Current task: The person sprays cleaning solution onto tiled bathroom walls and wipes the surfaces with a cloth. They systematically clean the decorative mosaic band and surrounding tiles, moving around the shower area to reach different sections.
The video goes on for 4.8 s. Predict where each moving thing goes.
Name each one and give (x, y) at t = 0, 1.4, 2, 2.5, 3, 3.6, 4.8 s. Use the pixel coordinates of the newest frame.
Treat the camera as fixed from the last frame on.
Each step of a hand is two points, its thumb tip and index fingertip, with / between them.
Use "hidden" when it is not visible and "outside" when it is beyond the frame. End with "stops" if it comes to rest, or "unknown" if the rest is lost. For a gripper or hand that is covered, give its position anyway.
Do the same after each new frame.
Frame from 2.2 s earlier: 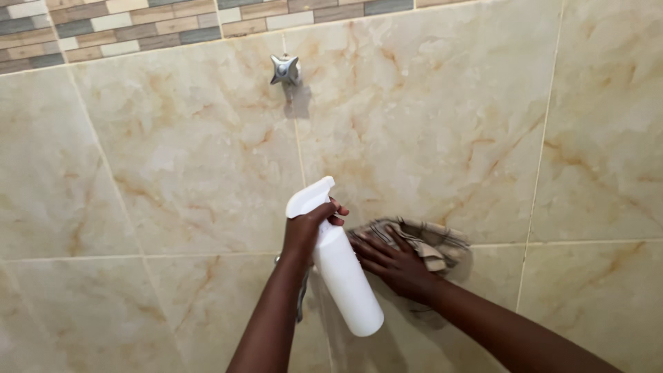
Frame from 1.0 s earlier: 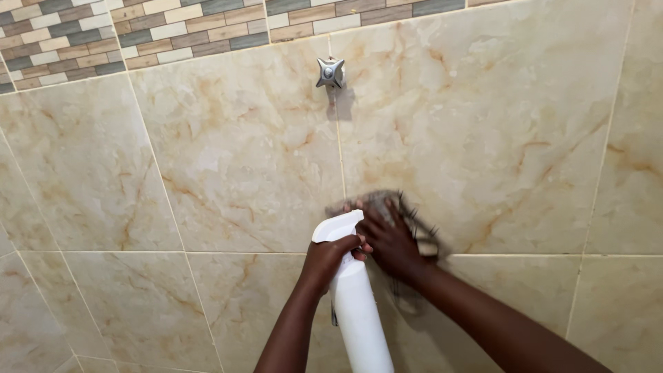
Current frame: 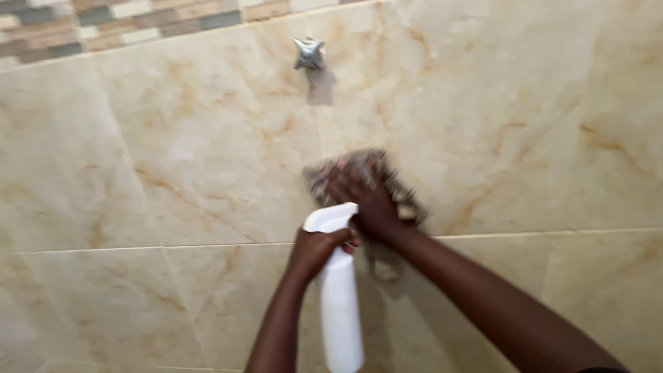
white spray bottle: (338, 288) (338, 286) (333, 288) (333, 277) (333, 262) (329, 265) (337, 282)
beige plaid cloth: (365, 192) (455, 192) (402, 220) (543, 146) (413, 89) (438, 182) (393, 194)
left hand: (348, 233)/(351, 231) (345, 230)/(346, 229) (341, 231)/(345, 229) (336, 223)/(339, 224) (339, 219)/(341, 218) (334, 218)/(337, 220) (339, 225)/(344, 229)
right hand: (348, 209)/(328, 185) (414, 184)/(435, 154) (364, 244)/(348, 231) (500, 142)/(511, 102) (376, 83)/(369, 49) (422, 195)/(402, 174) (370, 216)/(346, 199)

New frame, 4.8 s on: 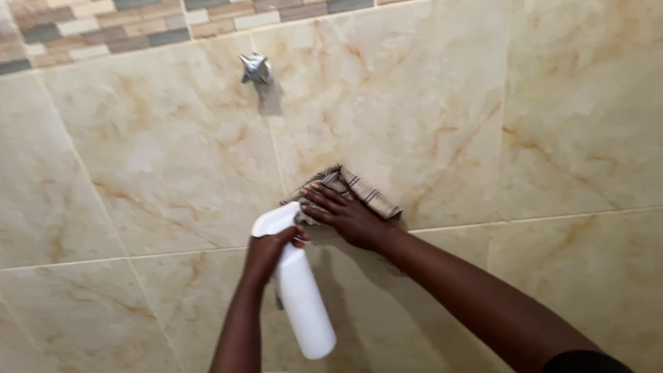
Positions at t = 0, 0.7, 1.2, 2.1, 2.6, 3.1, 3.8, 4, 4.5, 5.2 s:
white spray bottle: (297, 285) (300, 278) (296, 281) (297, 276) (370, 288) (491, 328) (568, 357) (571, 366) outside outside
beige plaid cloth: (347, 197) (484, 225) (361, 245) (464, 254) (532, 304) (556, 338) outside outside outside outside
left hand: (297, 230)/(302, 234) (300, 230)/(301, 230) (298, 232)/(300, 231) (300, 234)/(301, 234) (384, 250)/(379, 241) (508, 281)/(501, 288) (590, 310)/(582, 313) (598, 319)/(591, 318) (556, 330)/(549, 328) (555, 365)/(545, 358)
right hand: (328, 219)/(303, 204) (445, 221)/(465, 195) (329, 256)/(318, 232) (457, 267)/(439, 235) (530, 298)/(548, 277) (571, 319)/(591, 302) outside outside outside outside

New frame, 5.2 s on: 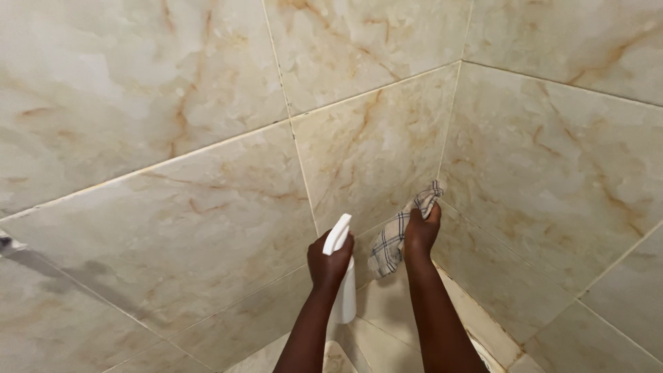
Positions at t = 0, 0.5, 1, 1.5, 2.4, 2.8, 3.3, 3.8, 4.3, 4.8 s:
white spray bottle: (345, 273) (342, 275) (322, 292) (275, 219) (255, 201) (261, 200) (262, 208) (262, 203) (266, 199) (266, 196)
beige plaid cloth: (399, 232) (400, 235) (387, 233) (342, 198) (353, 130) (389, 159) (317, 170) (383, 103) (420, 139) (393, 214)
left hand: (351, 231)/(344, 229) (346, 234)/(340, 231) (327, 250)/(321, 252) (281, 177)/(272, 172) (259, 154)/(258, 156) (262, 155)/(260, 155) (267, 160)/(261, 160) (264, 158)/(260, 159) (263, 155)/(262, 153) (263, 153)/(262, 152)
right hand: (414, 208)/(425, 196) (414, 211)/(426, 199) (400, 210)/(414, 199) (340, 200)/(352, 181) (353, 116)/(352, 87) (395, 141)/(413, 124) (298, 177)/(297, 146) (380, 88)/(389, 58) (428, 126)/(439, 111) (408, 195)/(424, 185)

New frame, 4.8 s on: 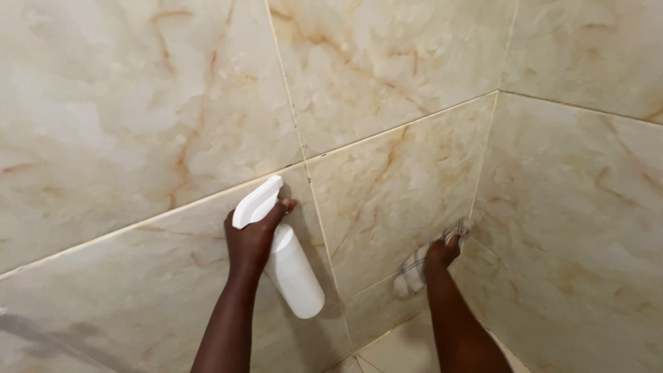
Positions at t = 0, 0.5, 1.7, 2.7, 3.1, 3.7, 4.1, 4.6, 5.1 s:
white spray bottle: (286, 251) (282, 255) (286, 253) (286, 257) (289, 256) (271, 275) (231, 305) (237, 302) (240, 298)
beige plaid cloth: (427, 257) (412, 212) (398, 266) (378, 239) (374, 290) (351, 229) (328, 198) (344, 285) (343, 292)
left hand: (284, 203)/(283, 200) (283, 209)/(283, 206) (284, 209)/(283, 207) (287, 211)/(286, 210) (291, 211)/(291, 208) (273, 224)/(275, 221) (249, 256)/(247, 249) (243, 252)/(246, 246) (245, 249)/(248, 246)
right hand: (444, 236)/(461, 226) (404, 204)/(423, 188) (394, 253)/(415, 244) (364, 249)/(375, 227) (377, 282)/(393, 271) (319, 227)/(351, 206) (296, 215)/(309, 183) (321, 297)/(334, 275) (326, 308)/(341, 283)

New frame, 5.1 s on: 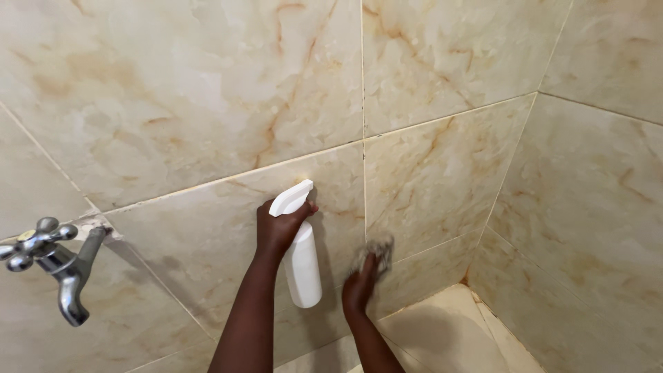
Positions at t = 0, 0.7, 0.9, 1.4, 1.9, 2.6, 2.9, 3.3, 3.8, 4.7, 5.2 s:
white spray bottle: (301, 246) (303, 245) (302, 246) (303, 244) (306, 251) (268, 336) (246, 365) (291, 372) outside outside outside
beige plaid cloth: (373, 259) (381, 162) (380, 209) (372, 275) (386, 285) (389, 293) (386, 291) (385, 292) (382, 290) (379, 278) (340, 204)
left hand: (308, 205)/(308, 204) (313, 205)/(311, 201) (314, 206)/(309, 201) (310, 204)/(312, 202) (312, 214)/(306, 210) (252, 294)/(248, 295) (228, 325)/(223, 329) (282, 329)/(276, 326) (248, 361)/(240, 358) (202, 336)/(200, 340) (174, 339)/(171, 345)
right hand: (357, 271)/(372, 250) (353, 180)/(358, 146) (356, 221)/(363, 195) (369, 267)/(386, 251) (395, 266)/(402, 246) (394, 273)/(401, 254) (391, 270)/(394, 252) (390, 270)/(393, 251) (386, 269)/(389, 250) (384, 262)/(390, 242) (325, 218)/(328, 186)

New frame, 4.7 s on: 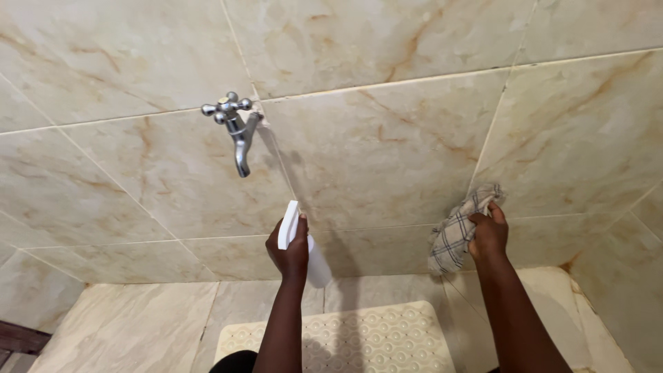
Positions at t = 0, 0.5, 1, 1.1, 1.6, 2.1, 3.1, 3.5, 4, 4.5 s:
white spray bottle: (309, 249) (289, 238) (282, 233) (280, 231) (271, 235) (270, 237) (269, 239) (278, 240) (305, 234) (310, 239)
beige plaid cloth: (461, 228) (449, 136) (378, 135) (356, 146) (360, 227) (308, 162) (334, 230) (346, 206) (422, 85) (414, 198)
left hand: (304, 216)/(300, 219) (286, 209)/(282, 214) (279, 203)/(277, 209) (277, 203)/(275, 209) (268, 206)/(265, 208) (266, 207)/(264, 210) (265, 209)/(262, 212) (276, 210)/(274, 212) (307, 206)/(304, 205) (315, 213)/(310, 211)
right hand: (472, 214)/(484, 198) (429, 147)/(443, 116) (343, 150)/(345, 124) (324, 167)/(313, 145) (350, 243)/(325, 238) (306, 178)/(285, 166) (315, 246)/(299, 235) (347, 221)/(326, 212) (382, 107)/(382, 67) (405, 220)/(380, 208)

